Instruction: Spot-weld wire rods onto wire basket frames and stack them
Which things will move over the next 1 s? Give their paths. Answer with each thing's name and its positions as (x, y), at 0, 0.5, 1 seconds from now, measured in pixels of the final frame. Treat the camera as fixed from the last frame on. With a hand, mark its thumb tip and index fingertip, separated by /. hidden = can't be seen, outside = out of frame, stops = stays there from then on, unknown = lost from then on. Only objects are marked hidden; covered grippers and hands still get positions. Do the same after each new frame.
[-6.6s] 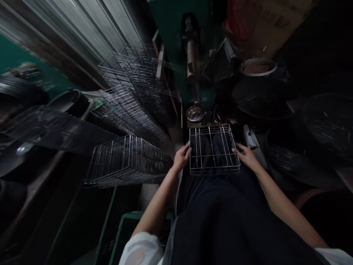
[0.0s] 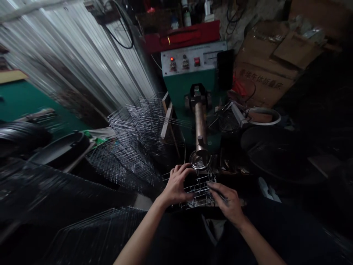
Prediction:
small bunch of short wire rods: (220, 195) (218, 192) (218, 181)
left hand: (193, 195)/(196, 172) (195, 193)/(195, 171) (193, 185)/(195, 164)
right hand: (212, 192)/(207, 184) (210, 189)/(205, 181) (209, 180)/(207, 175)

